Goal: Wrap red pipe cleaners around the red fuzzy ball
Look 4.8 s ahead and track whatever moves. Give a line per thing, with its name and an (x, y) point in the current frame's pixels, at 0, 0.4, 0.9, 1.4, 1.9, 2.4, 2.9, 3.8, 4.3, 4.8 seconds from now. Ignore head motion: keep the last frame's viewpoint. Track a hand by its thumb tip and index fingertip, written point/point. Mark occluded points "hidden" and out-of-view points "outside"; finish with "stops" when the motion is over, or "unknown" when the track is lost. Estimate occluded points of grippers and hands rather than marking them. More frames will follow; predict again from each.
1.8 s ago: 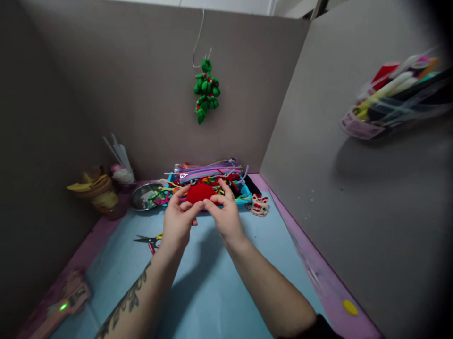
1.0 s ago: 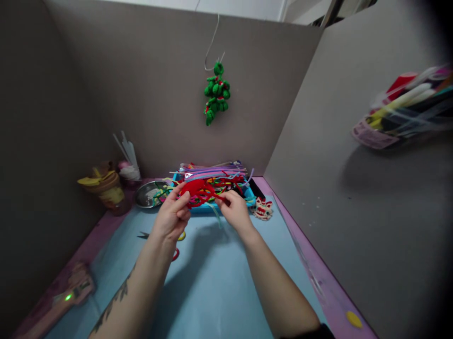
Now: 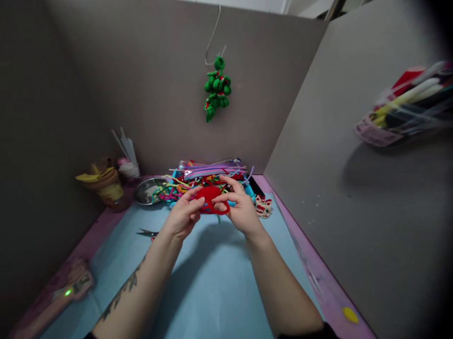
red fuzzy ball: (208, 196) (205, 194) (203, 193) (201, 190) (198, 189) (204, 192) (199, 190) (186, 186) (188, 187) (194, 187)
red pipe cleaner: (219, 210) (221, 207) (216, 203) (214, 200) (211, 199) (215, 203) (206, 204) (198, 204) (203, 200) (204, 203)
left hand: (207, 198)/(201, 188) (205, 197)/(199, 187) (204, 196)/(198, 187) (200, 194)/(194, 184) (197, 191)/(189, 184) (203, 195)/(196, 187) (198, 193)/(189, 186) (189, 193)/(175, 188) (191, 193)/(177, 187) (195, 193)/(182, 187)
right hand: (217, 202)/(214, 201) (214, 203)/(210, 199) (227, 198)/(218, 197) (212, 205)/(209, 193) (217, 201)/(216, 192) (223, 196)/(218, 194) (210, 204)/(210, 191) (197, 211)/(196, 212) (208, 204)/(204, 204) (209, 201)/(207, 204)

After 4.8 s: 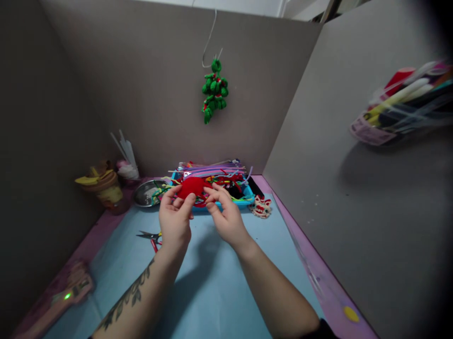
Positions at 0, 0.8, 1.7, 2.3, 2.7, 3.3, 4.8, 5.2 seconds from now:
red fuzzy ball: (193, 188) (185, 187) (199, 190) (205, 192) (207, 193) (201, 191) (206, 191) (205, 191)
red pipe cleaner: (202, 203) (206, 200) (207, 206) (209, 210) (216, 219) (206, 206) (211, 209) (209, 210)
left hand: (194, 194)/(181, 188) (191, 191)/(178, 186) (202, 197)/(190, 190) (206, 199)/(195, 191) (208, 200)/(196, 192) (204, 197)/(191, 191) (208, 199)/(194, 189) (205, 198)/(193, 187)
right hand: (208, 202)/(206, 204) (221, 194)/(222, 199) (211, 201)/(206, 197) (212, 199)/(210, 200) (214, 197)/(212, 204) (202, 208)/(202, 206) (214, 195)/(214, 198) (215, 195)/(214, 198)

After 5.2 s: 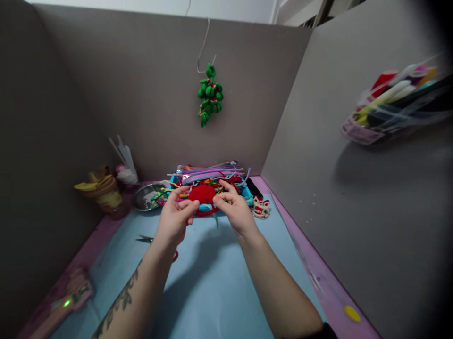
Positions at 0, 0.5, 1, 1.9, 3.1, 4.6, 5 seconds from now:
red fuzzy ball: (202, 194) (204, 190) (196, 191) (203, 193) (192, 190) (203, 194) (201, 192)
red pipe cleaner: (206, 213) (200, 210) (200, 210) (207, 219) (209, 200) (205, 212) (195, 211)
left hand: (202, 200)/(190, 190) (203, 199)/(187, 186) (195, 196)/(184, 189) (204, 201)/(192, 191) (196, 197)/(182, 184) (202, 201)/(193, 187) (199, 199)/(190, 187)

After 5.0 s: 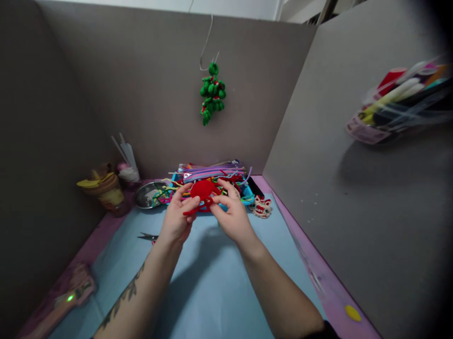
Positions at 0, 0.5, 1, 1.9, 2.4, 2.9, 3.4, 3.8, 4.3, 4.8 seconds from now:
red fuzzy ball: (203, 190) (192, 186) (191, 187) (200, 190) (202, 191) (199, 190) (198, 191) (202, 192) stops
red pipe cleaner: (197, 209) (200, 204) (209, 204) (210, 208) (211, 215) (211, 206) (209, 205) (212, 214) (214, 219) (214, 219)
left hand: (201, 198)/(192, 185) (194, 195)/(179, 182) (193, 194)/(178, 183) (205, 198)/(189, 186) (207, 199)/(193, 186) (204, 198)/(189, 185) (203, 198)/(188, 186) (206, 200)/(191, 186) stops
right hand: (212, 203)/(208, 205) (205, 211)/(199, 202) (212, 207)/(214, 208) (213, 197)/(210, 200) (210, 198)/(211, 204) (211, 199)/(213, 200) (210, 202)/(207, 202) (215, 197)/(213, 202) (212, 198)/(215, 205) (211, 199)/(214, 207)

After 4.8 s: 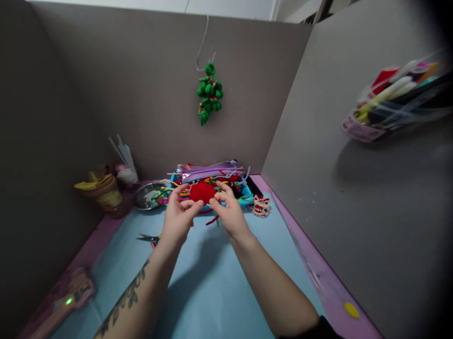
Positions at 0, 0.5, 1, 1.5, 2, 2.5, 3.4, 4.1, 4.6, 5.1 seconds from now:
red pipe cleaner: (212, 219) (206, 220) (200, 200) hidden hidden hidden hidden hidden (208, 209) (206, 210)
left hand: (205, 200)/(190, 186) (200, 200)/(189, 186) (195, 195)/(184, 185) (204, 201)/(192, 194) (200, 198)/(190, 182) (206, 203)/(202, 192) (203, 201)/(199, 194) (204, 202)/(200, 196) (204, 202)/(192, 193) (206, 202)/(195, 189)
right hand: (210, 199)/(212, 207) (207, 200)/(208, 207) (213, 195)/(212, 199) (210, 200)/(208, 202) (209, 203)/(204, 202) (212, 200)/(208, 200) (211, 198)/(210, 202) (213, 197)/(213, 202) (212, 198)/(216, 206) (211, 198)/(214, 206)

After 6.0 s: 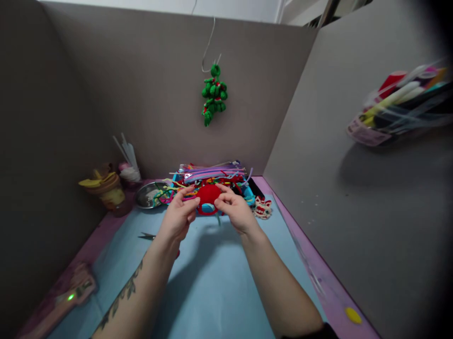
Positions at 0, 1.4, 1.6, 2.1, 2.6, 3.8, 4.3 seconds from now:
red pipe cleaner: (207, 213) (207, 208) (207, 208) (203, 205) (204, 204) hidden hidden
right hand: (212, 200)/(215, 207) (216, 193)/(215, 202) (215, 194)/(213, 201) (214, 195)/(213, 202) (219, 192)/(217, 200) (214, 202)/(207, 203) (211, 203)/(206, 204)

